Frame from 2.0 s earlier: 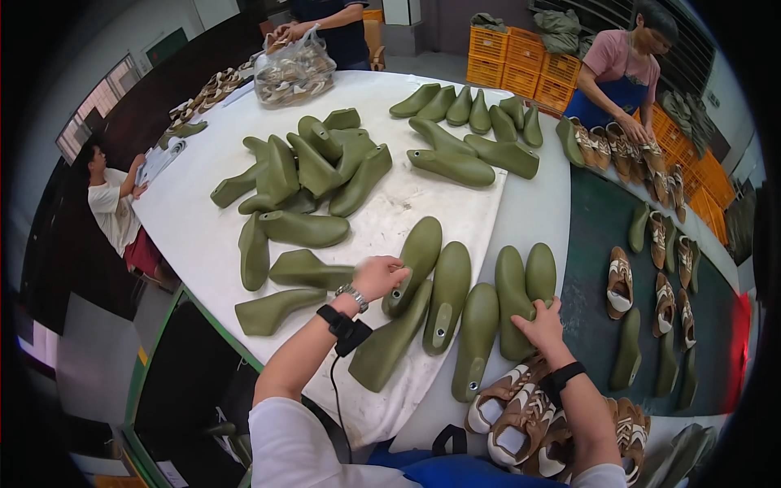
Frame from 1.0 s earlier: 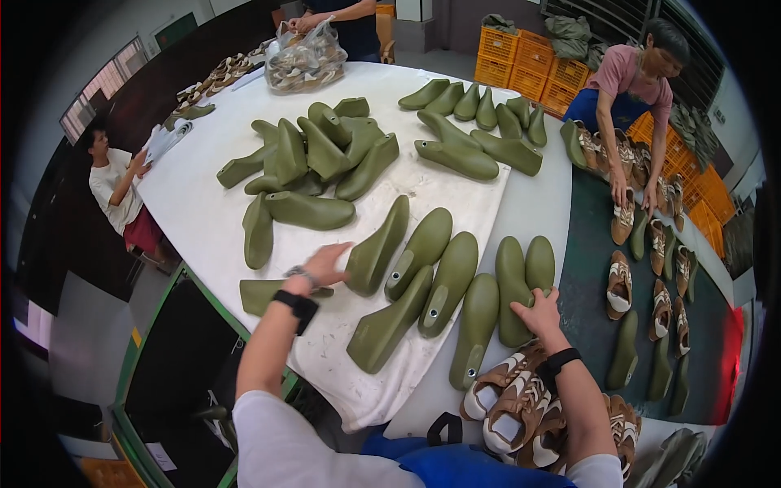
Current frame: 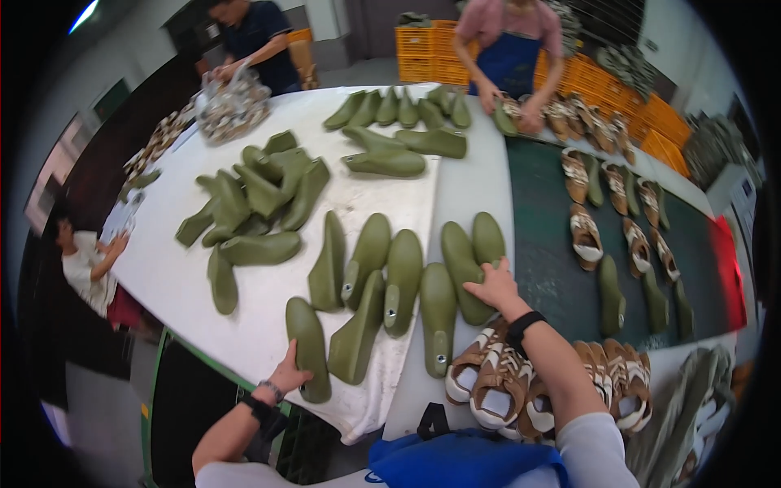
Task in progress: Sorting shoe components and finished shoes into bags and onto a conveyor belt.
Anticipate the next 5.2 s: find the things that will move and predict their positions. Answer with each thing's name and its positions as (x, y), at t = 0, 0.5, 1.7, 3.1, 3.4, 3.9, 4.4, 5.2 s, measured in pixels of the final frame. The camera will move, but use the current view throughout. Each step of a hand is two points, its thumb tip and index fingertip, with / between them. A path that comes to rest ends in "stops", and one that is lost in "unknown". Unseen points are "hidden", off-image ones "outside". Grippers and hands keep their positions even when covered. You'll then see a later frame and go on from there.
green shoe last: (307, 348) (319, 356) (323, 351) stops
green shoe last: (489, 243) (509, 253) (549, 273) stops
brown and white sneaker upper: (500, 381) (500, 381) (504, 371) (554, 223) stops
left hand: (312, 374)/(292, 338) (311, 365)/(300, 341) (486, 426)/(493, 409) (551, 285)/(550, 269) (574, 366)/(589, 347) (584, 452)/(609, 435) (583, 456)/(604, 438) (617, 471)/(642, 461)
right hand: (470, 287)/(488, 268) (519, 280)/(509, 266) (575, 447)/(576, 434) (679, 464)/(687, 457) (670, 460)/(684, 453) (660, 461)/(664, 465) outside unknown

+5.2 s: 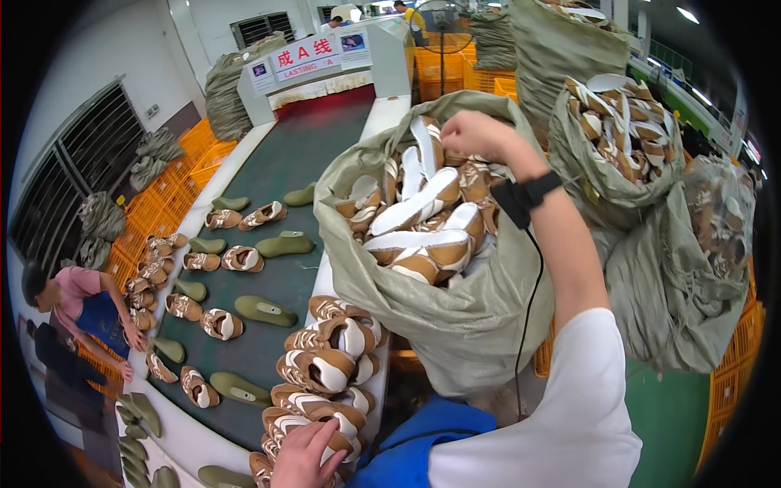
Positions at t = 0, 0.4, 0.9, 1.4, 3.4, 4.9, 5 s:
brown and white sneaker upper: (426, 144) (424, 147) (369, 122) (361, 241) (256, 411) hidden hidden
brown and white sneaker upper: (484, 134) (484, 134) (484, 134) (484, 134) hidden (453, 151) (475, 156)
left hand: (339, 453)/(334, 421) (305, 449)/(291, 423) (263, 334)/(269, 320) (338, 282)/(356, 269) (260, 439)/(259, 421) outside/(226, 481) (232, 463)/(225, 456)
right hand: (449, 144)/(449, 146) (434, 170)/(441, 168) (422, 148)/(415, 148) (364, 176)/(345, 165) (306, 243)/(294, 228) (456, 152)/(453, 154) (500, 147)/(511, 156)

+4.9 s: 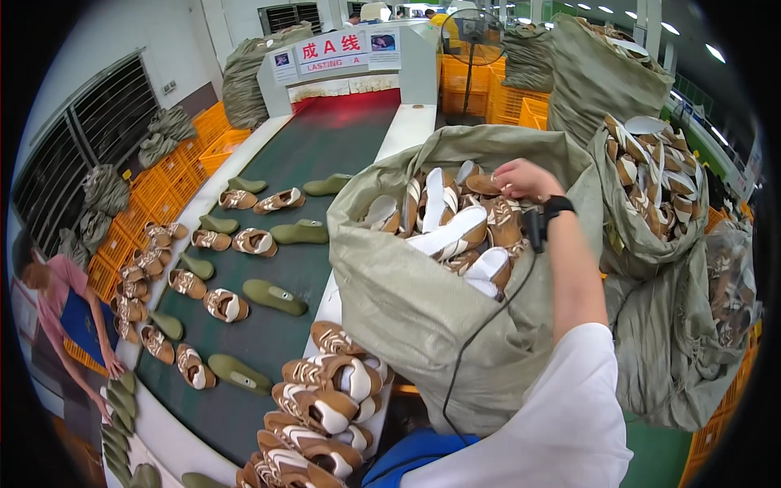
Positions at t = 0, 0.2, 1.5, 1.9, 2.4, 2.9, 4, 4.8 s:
brown and white sneaker upper: hidden hidden (226, 369) (235, 382) outside outside stops
brown and white sneaker upper: (491, 183) (509, 187) hidden hidden hidden hidden hidden hidden
brown and white sneaker upper: (381, 215) (381, 215) (381, 215) (377, 223) (385, 180) outside (212, 482) outside
left hand: outside outside/(219, 481) (224, 394)/(237, 381) (242, 410)/(251, 393) outside outside outside (227, 477)/(208, 472)
right hand: (495, 186)/(491, 187) (538, 183)/(547, 194) (369, 254)/(363, 230) (342, 239)/(344, 230) (422, 197)/(424, 166) outside/(294, 452) outside/(231, 471) (328, 453)/(319, 441)

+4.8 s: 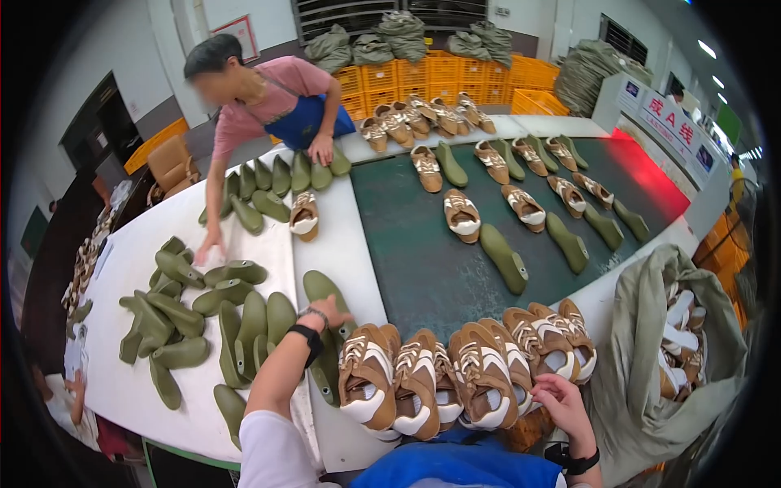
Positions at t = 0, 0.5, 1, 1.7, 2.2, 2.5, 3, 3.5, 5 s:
green shoe last: (327, 300) (381, 266) (418, 264) (447, 277) stops
brown and white sneaker upper: (367, 378) (367, 378) (367, 378) (367, 378) (339, 363) (354, 315) (393, 241) (420, 230) (420, 230)
left hand: (350, 317)/(330, 295) (383, 276)/(381, 264) (428, 287)/(424, 270) (423, 284)/(421, 260) (333, 390)/(312, 370) (349, 349)/(337, 336) (405, 257)/(403, 253) (398, 264)/(395, 250) (291, 431)/(271, 414)
right hand: (540, 393)/(539, 379) (549, 407)/(547, 399) (555, 413)/(555, 405) (542, 413)/(542, 403) (526, 416)/(521, 405) (533, 412)/(532, 398) (554, 409)/(555, 399) (551, 415)/(553, 405) (414, 445)/(405, 438)

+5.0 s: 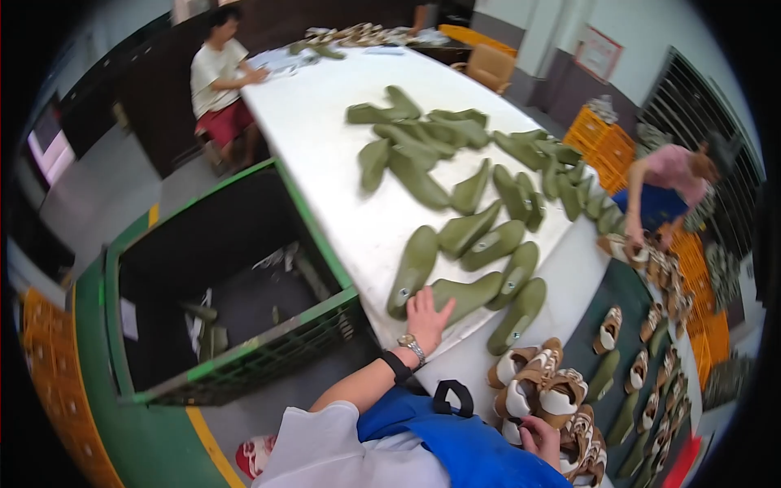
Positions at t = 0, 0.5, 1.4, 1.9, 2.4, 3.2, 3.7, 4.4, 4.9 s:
green shoe last: (412, 271) (412, 271) (419, 281) (439, 281) (477, 320) (635, 336) (600, 371) (585, 349) (589, 345)
green shoe last: (466, 294) (458, 302) (471, 312) stops
left hand: (436, 321)/(452, 297) (466, 349)/(470, 328) (407, 295)/(400, 266) (449, 255)/(448, 232) (511, 243)/(514, 228) (606, 298)/(604, 302) (581, 371)/(585, 353) (555, 335)/(562, 327) (549, 307)/(559, 304)
right hand: (523, 430)/(526, 421) (506, 418)/(503, 408) (499, 436)/(502, 424) outside outside outside outside outside outside

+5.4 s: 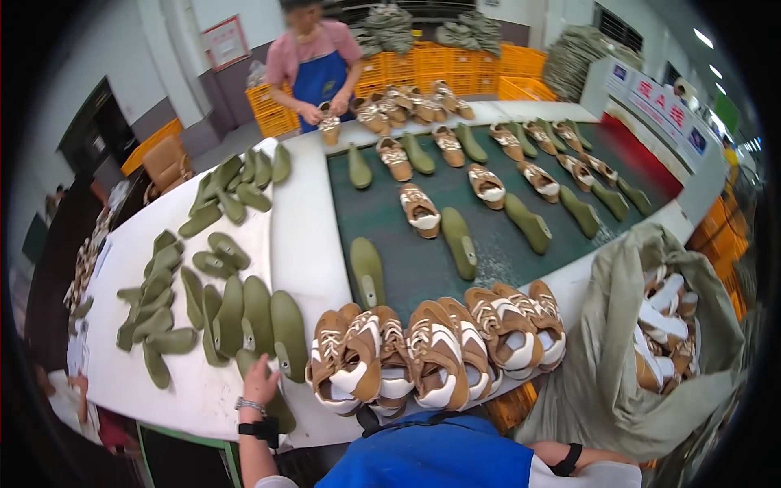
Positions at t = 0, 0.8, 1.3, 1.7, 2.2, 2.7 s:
green shoe last: (367, 272) (381, 268) (390, 265) (402, 260) stops
brown and white sneaker upper: (359, 355) (359, 355) (359, 355) (359, 355) (367, 346) (375, 326)
left hand: (279, 374)/(266, 357) (387, 294)/(383, 272) (398, 291)/(395, 271) (331, 337)/(328, 320) (360, 377)/(348, 364) (285, 344)/(318, 330)
right hand: (517, 463)/(505, 457) (521, 432)/(511, 423) (518, 425)/(511, 416) (514, 461)/(506, 455) (510, 478)/(503, 473) (512, 463)/(506, 458)

